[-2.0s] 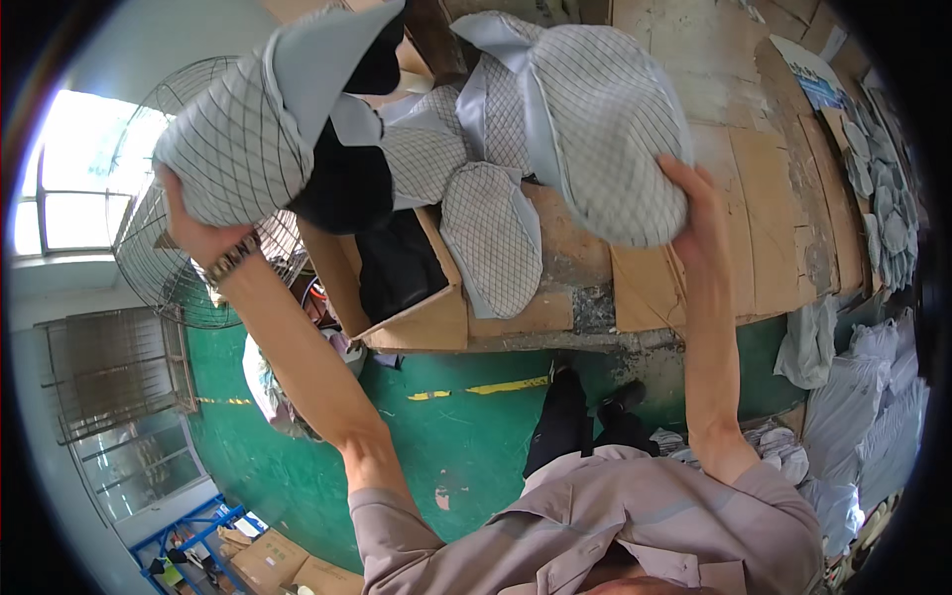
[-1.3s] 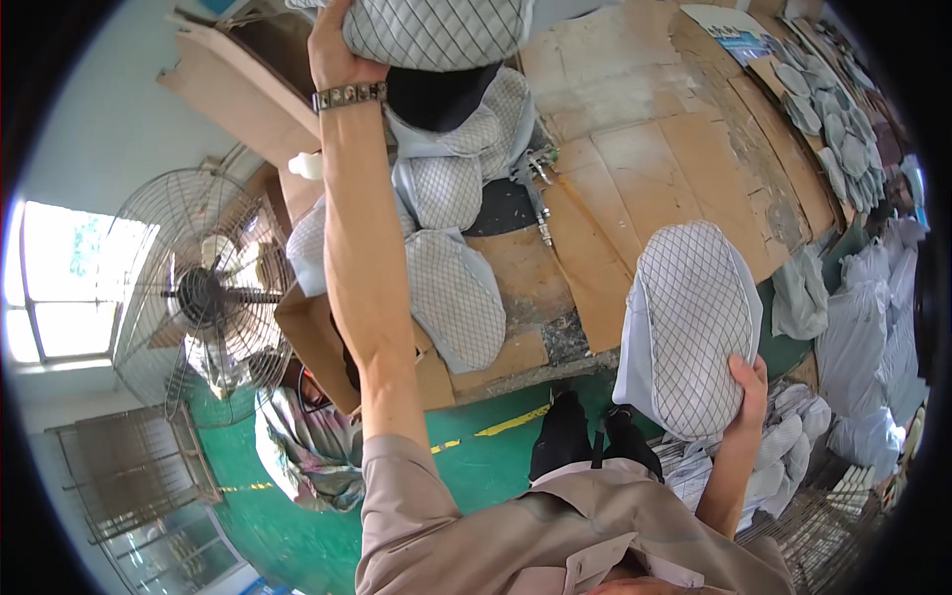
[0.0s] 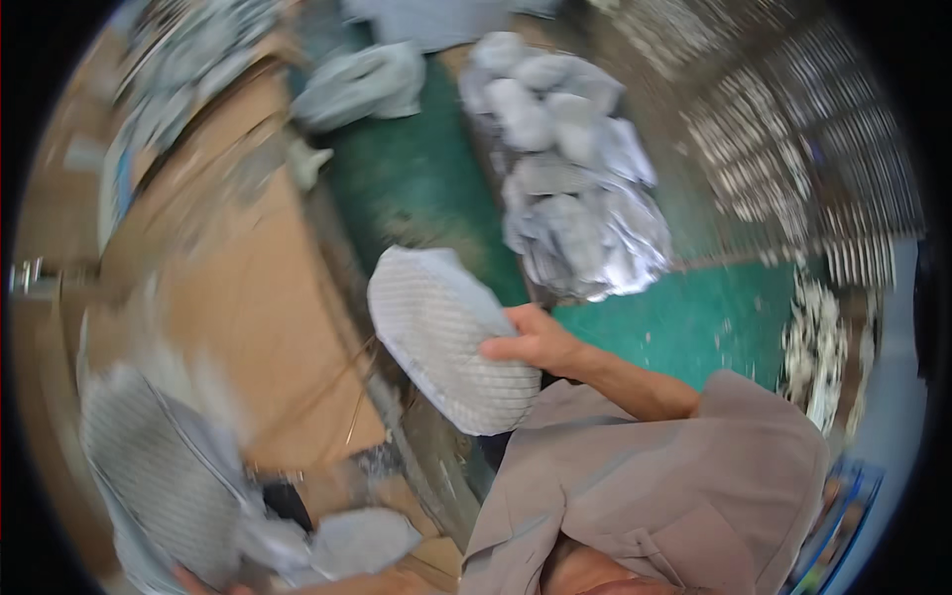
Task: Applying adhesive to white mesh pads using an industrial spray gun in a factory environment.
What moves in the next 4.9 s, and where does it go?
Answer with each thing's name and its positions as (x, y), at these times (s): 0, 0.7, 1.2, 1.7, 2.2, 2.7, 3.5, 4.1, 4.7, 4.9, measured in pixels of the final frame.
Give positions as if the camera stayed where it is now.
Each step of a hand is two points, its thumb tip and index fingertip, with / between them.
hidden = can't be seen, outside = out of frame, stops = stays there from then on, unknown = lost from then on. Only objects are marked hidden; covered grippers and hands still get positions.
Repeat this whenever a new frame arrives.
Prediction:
white mesh saddle cover: (451, 342) (672, 208) (615, 223) (605, 246) (603, 249) stops
bunch of white mesh saddle covers: (164, 476) (624, 161) (611, 173) (580, 189) (573, 210) stops
metal wire rack: hidden hidden hidden hidden hidden hidden hidden (622, 161) (573, 136) (565, 138)
left hand: (191, 551)/(153, 564) (578, 188)/(564, 185) (588, 274)/(580, 275) (561, 225)/(542, 228) (544, 235)/(521, 231) (549, 243)/(546, 232) (466, 371)/(467, 367) (419, 290)/(417, 292) (513, 181)/(508, 184) (538, 147)/(527, 150)
right hand: (487, 348)/(476, 342) (696, 224)/(687, 225) (632, 246)/(637, 251) (619, 271)/(618, 274) (618, 264)/(619, 265) (623, 261)/(625, 256) (714, 167)/(728, 150) (608, 201)/(610, 195) (573, 122)/(571, 123) (552, 126)/(551, 126)

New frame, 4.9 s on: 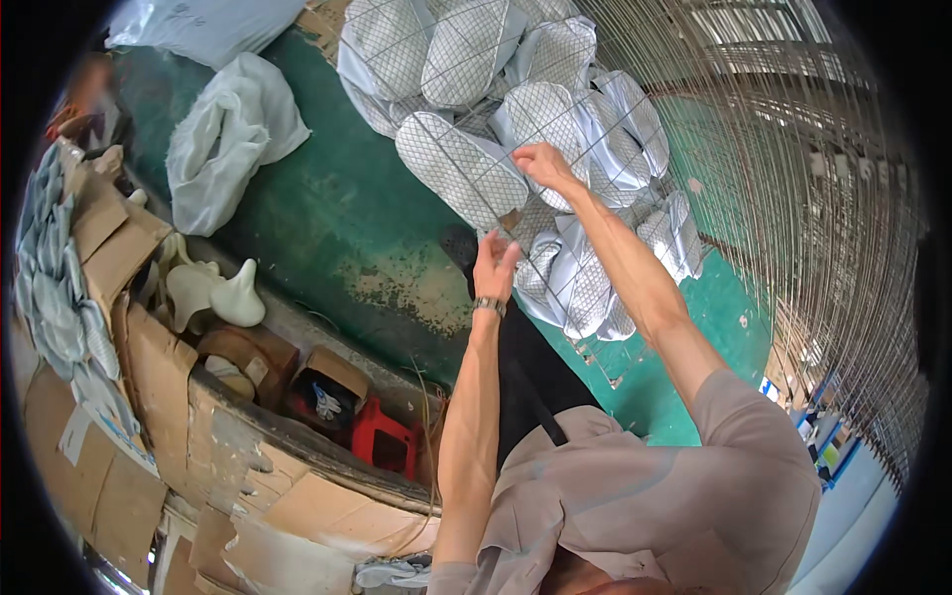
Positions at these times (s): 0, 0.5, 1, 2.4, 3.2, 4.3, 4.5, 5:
metal wire rack: (543, 164) (544, 163) (538, 154) (529, 139) stops
white mesh saddle cover: hidden hidden hidden (476, 565) (476, 565) (470, 548) (467, 554) (423, 587)
left hand: (513, 247)/(494, 234) (513, 220)/(501, 224) (500, 218)/(490, 226) (403, 382)/(401, 375) (376, 486)/(376, 479) (483, 536)/(508, 537) (479, 552)/(493, 548) (467, 573)/(464, 564)
right hand: (519, 160)/(516, 150) (513, 160)/(527, 154) (526, 170)/(540, 148) (499, 257)/(498, 246) (393, 317)/(397, 308) (400, 476)/(397, 468) (429, 526)/(427, 516) outside/(406, 592)

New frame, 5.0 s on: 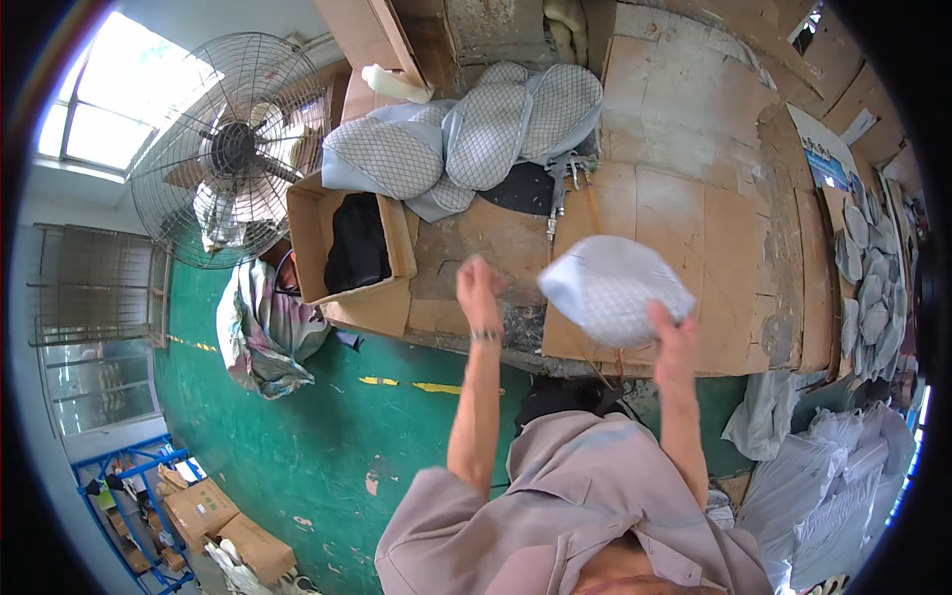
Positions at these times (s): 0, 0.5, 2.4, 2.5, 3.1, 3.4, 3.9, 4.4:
white mesh saddle cover: (617, 290) (681, 375) (556, 594) stops
white mesh saddle cover: (486, 135) (492, 131) (675, 558) (676, 561) (667, 582) (580, 573) (589, 525) (589, 525)
white mesh saddle cover: (382, 155) (382, 155) (729, 564) (728, 568) (714, 575) (635, 568) (636, 491) (629, 440)
left hand: (479, 260)/(482, 260) (459, 154)/(421, 176) (722, 580)/(725, 562) (719, 588)/(724, 569) outside (609, 581)/(607, 578) (580, 494)/(582, 487) (582, 435)/(582, 431)
right hand: (656, 309)/(658, 290) (712, 394)/(715, 387) (571, 591)/(559, 582) (581, 581)/(573, 568) outside outside (573, 533)/(571, 530) (614, 451)/(609, 463)

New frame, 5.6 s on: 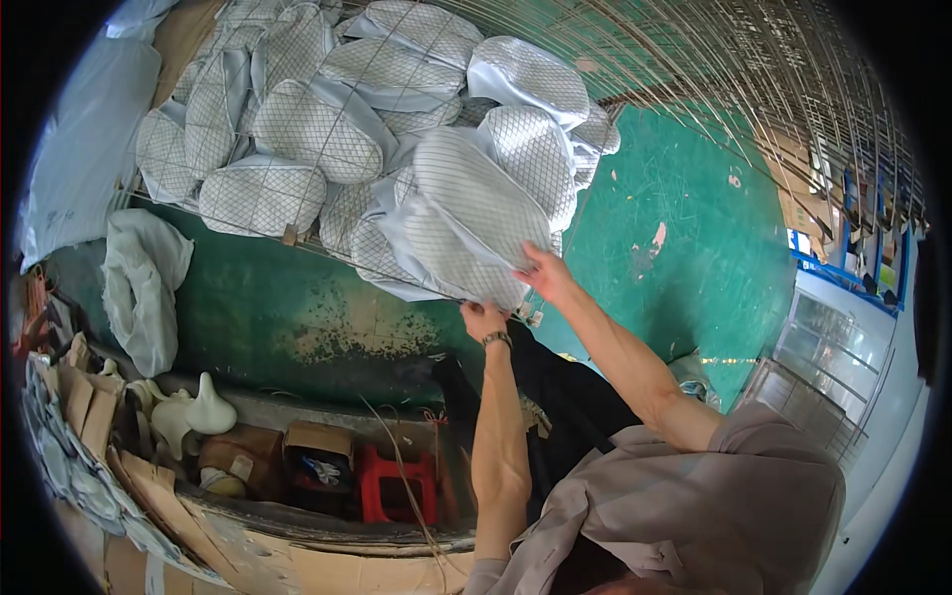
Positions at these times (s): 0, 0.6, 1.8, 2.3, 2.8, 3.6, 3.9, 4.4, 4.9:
white mesh saddle cover: (479, 201) (496, 178) (496, 178) (496, 178) (496, 178) (496, 178) hidden hidden hidden
white mesh saddle cover: hidden hidden outside outside (469, 371) (430, 244) hidden hidden hidden
white mesh saddle cover: hidden hidden hidden hidden (268, 561) (271, 541) (266, 582) outside outside
left hand: (494, 292)/(480, 297) (492, 330)/(468, 316) outside outside outside outside/(263, 591) outside outside outside
right hand: (528, 239)/(524, 239) (577, 195)/(574, 194) (412, 551)/(409, 536) outside (545, 385)/(542, 332) (364, 219)/(372, 203) (369, 320)/(373, 321) (295, 362)/(298, 354) (277, 415)/(279, 406)

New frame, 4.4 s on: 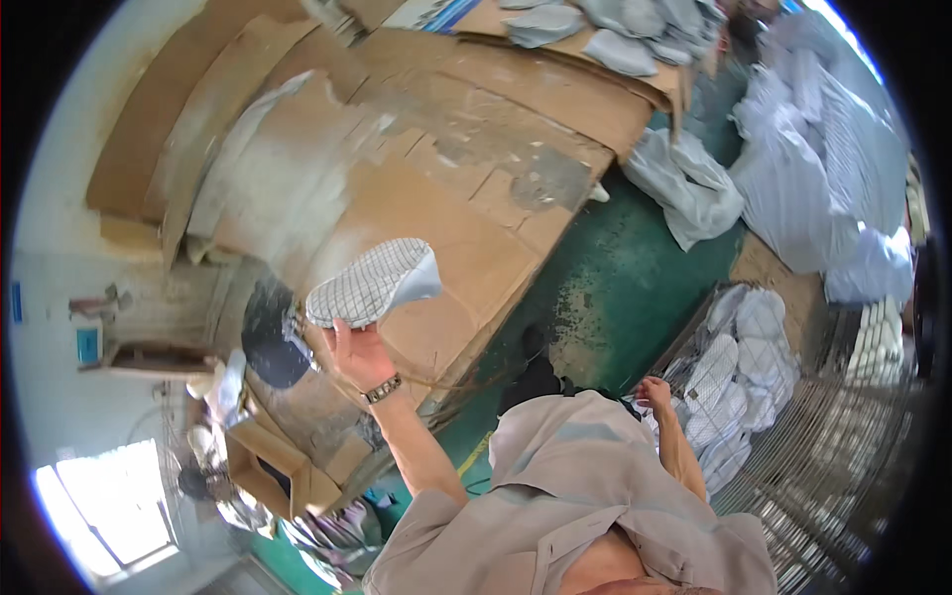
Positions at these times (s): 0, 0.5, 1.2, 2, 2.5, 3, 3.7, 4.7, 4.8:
white mesh saddle cover: (372, 283) (287, 412) (314, 441) hidden hidden hidden hidden hidden hidden
left hand: (346, 312)/(329, 290) (280, 462)/(267, 461) (340, 428)/(341, 431) (456, 243)/(453, 236) (623, 215)/(618, 211) (690, 203)/(688, 202) (691, 194)/(690, 182) (639, 172)/(628, 164) (646, 167)/(635, 161)
right hand: (646, 379)/(643, 377) (617, 332)/(614, 330) (628, 335)/(627, 332) (653, 348)/(650, 351) (703, 325)/(697, 330) (731, 284)/(726, 287) (702, 192)/(701, 191) (683, 182)/(677, 200) (683, 183)/(676, 199)

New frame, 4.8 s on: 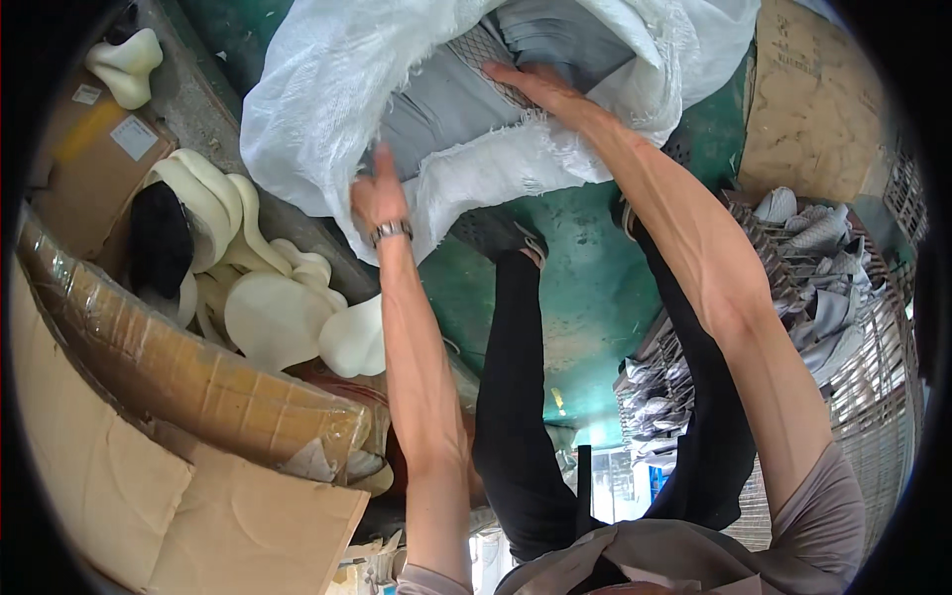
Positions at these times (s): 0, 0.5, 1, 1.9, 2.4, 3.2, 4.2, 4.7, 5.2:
white woven sack: (469, 104) (491, 82) (491, 82) (491, 82) (491, 82) (491, 82) (491, 82) (491, 82) hidden
thick stack of white mesh covers: (454, 104) (401, 120) (430, 125) outside outside outside (480, 564) (490, 555) (513, 548)
left hand: (376, 157)/(351, 161) (306, 148)/(324, 139) (367, 184)/(393, 166) outside/(616, 569) outside (482, 571)/(468, 570) (486, 574)/(484, 567) (494, 563)/(493, 558) (523, 554)/(525, 548)
right hand: (486, 66)/(510, 87) (428, 136)/(488, 116) (446, 151)/(508, 80) outside outside outside (481, 566)/(474, 553) (490, 557)/(488, 543) (501, 552)/(502, 540)

